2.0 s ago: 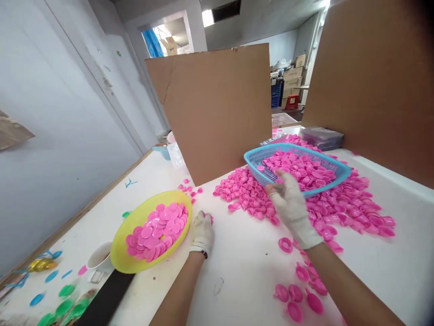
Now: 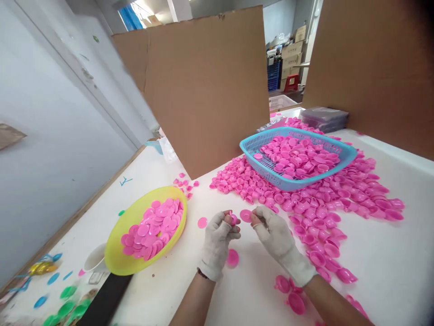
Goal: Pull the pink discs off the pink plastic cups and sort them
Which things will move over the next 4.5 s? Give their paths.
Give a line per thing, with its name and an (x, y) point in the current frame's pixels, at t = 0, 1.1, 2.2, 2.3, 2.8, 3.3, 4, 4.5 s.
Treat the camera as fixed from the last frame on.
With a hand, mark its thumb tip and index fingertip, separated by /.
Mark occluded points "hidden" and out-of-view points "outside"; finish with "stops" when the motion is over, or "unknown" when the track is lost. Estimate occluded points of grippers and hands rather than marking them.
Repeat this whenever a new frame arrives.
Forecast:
pink plastic disc: (246, 216) (235, 228) (238, 240) (238, 239) (237, 237) (240, 242) hidden hidden
small pink plastic cup: (233, 219) (236, 230) (241, 235) (240, 234) (239, 230) (241, 237) hidden hidden
pink plastic disc: (232, 259) (232, 259) (232, 259) (232, 259) (232, 259) (232, 259) (232, 259) (241, 240)
left hand: (231, 216)/(233, 214) (235, 229)/(235, 230) (240, 240)/(239, 236) (240, 238)/(240, 234) (233, 232)/(234, 226) (238, 243)/(239, 237) (226, 250)/(229, 243) (237, 240)/(241, 244)
right hand: (252, 217)/(252, 223) (248, 228)/(239, 228) (244, 236)/(242, 237) (243, 235)/(244, 239) (244, 236)/(239, 236) (247, 241)/(243, 241) (278, 179)/(273, 163) (268, 217)/(265, 222)

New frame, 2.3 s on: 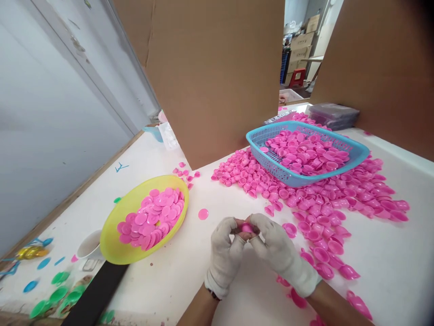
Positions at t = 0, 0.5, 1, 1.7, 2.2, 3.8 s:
pink plastic disc: (234, 253) (234, 253) (234, 253) (234, 253) (246, 234) (260, 260)
small pink plastic cup: hidden (270, 211) (270, 211) (270, 211) (268, 211) (259, 251)
left hand: (246, 232)/(246, 228) (240, 226)/(241, 220) (246, 238)/(247, 232) (229, 243)/(232, 236) (241, 234)/(246, 238) (251, 256)/(256, 241)
right hand: (250, 229)/(250, 233) (252, 230)/(246, 230) (255, 236)/(250, 235) (292, 173)/(289, 156) (273, 212)/(270, 216) (258, 255)/(251, 250)

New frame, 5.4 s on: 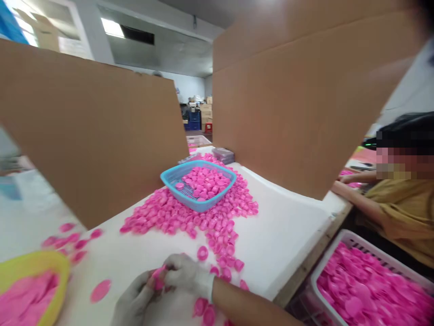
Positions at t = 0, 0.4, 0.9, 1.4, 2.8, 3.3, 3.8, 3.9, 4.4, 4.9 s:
pink plastic disc: (159, 273) (184, 196) hidden hidden hidden hidden hidden hidden hidden hidden
small pink plastic cup: (159, 283) (184, 204) hidden hidden hidden hidden hidden hidden hidden hidden
pink plastic disc: (101, 291) (101, 291) (101, 291) (101, 291) (101, 291) (101, 291) (101, 291) (101, 291) (165, 275) (156, 284)
small pink plastic cup: (181, 266) (181, 266) (181, 266) (181, 266) (177, 268) (183, 271) (190, 275) (187, 278) (172, 280) (140, 298)
left hand: (156, 280)/(158, 281) (159, 281)/(160, 272) (149, 288)/(154, 282) (120, 291)/(126, 276) unknown
right hand: (162, 285)/(162, 283) (188, 211)/(184, 206) (200, 256)/(198, 259) (192, 257)/(181, 254) (180, 267)/(176, 269) (171, 274)/(174, 268) (182, 267)/(176, 265) (185, 264)/(178, 262) (191, 265)/(186, 270) (189, 247)/(182, 248)

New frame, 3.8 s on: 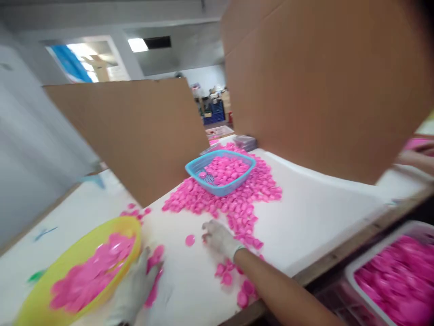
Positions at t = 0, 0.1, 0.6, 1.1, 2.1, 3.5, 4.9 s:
pink plastic disc: (190, 240) (190, 240) (193, 241) (186, 245) (194, 253) (189, 243) (188, 242)
small pink plastic cup: (205, 238) (201, 239) (190, 237) (167, 243) stops
small pink plastic cup: hidden hidden hidden (209, 224) (204, 230) (194, 240) (188, 237)
handful of pink discs: (155, 270) (157, 280) (150, 279) stops
left hand: (154, 263)/(152, 252) (153, 270)/(149, 259) (193, 247)/(196, 241) (181, 245)/(186, 246) (193, 257)/(199, 256) (187, 242)/(190, 239) (182, 239)/(186, 235)
right hand: (206, 236)/(201, 235) (208, 234)/(203, 232) (214, 236)/(210, 239) (211, 222)/(206, 223) (209, 230)/(211, 233) (198, 239)/(202, 244) (192, 242)/(189, 243)

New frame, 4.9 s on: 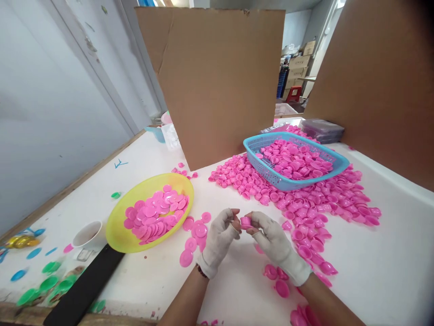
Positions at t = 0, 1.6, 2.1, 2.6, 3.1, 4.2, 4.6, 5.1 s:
small pink plastic cup: (259, 247) (247, 224) (243, 223) (243, 225) (251, 229) (248, 226) (245, 225) hidden
pink plastic disc: hidden (208, 218) (241, 230) (241, 232) (250, 236) (249, 232) (242, 228) hidden
left hand: (241, 221)/(241, 217) (206, 220)/(210, 220) (242, 225)/(242, 223) (239, 222)/(241, 227) (248, 234)/(252, 225) (247, 232)/(247, 229) (230, 222)/(232, 215) (214, 227)/(216, 227)
right hand: (249, 228)/(245, 228) (255, 227)/(254, 228) (250, 227)/(246, 230) (245, 232)/(246, 231) (255, 236)/(250, 232) (250, 234)/(250, 236) (246, 230)/(253, 234) (290, 233)/(289, 235)

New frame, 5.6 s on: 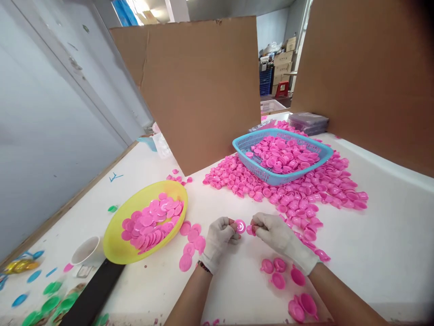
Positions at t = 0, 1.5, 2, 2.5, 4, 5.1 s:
pink plastic disc: (239, 226) (245, 234) (234, 231) (244, 242) hidden hidden
small pink plastic cup: (252, 229) (243, 228) (236, 226) (243, 235) hidden hidden
pink plastic disc: hidden hidden hidden hidden (205, 246) (244, 236)
small pink plastic cup: hidden hidden hidden hidden (277, 217) (243, 229)
left hand: (239, 224)/(237, 227) (242, 236)/(243, 230) (228, 217)/(234, 226) (239, 238)/(244, 232) (200, 249)/(204, 248) (240, 233)/(241, 225)
right hand: (260, 229)/(259, 234) (248, 230)/(246, 231) (245, 233)/(233, 231) (247, 239)/(242, 239) (278, 216)/(277, 220) (244, 237)/(245, 239)

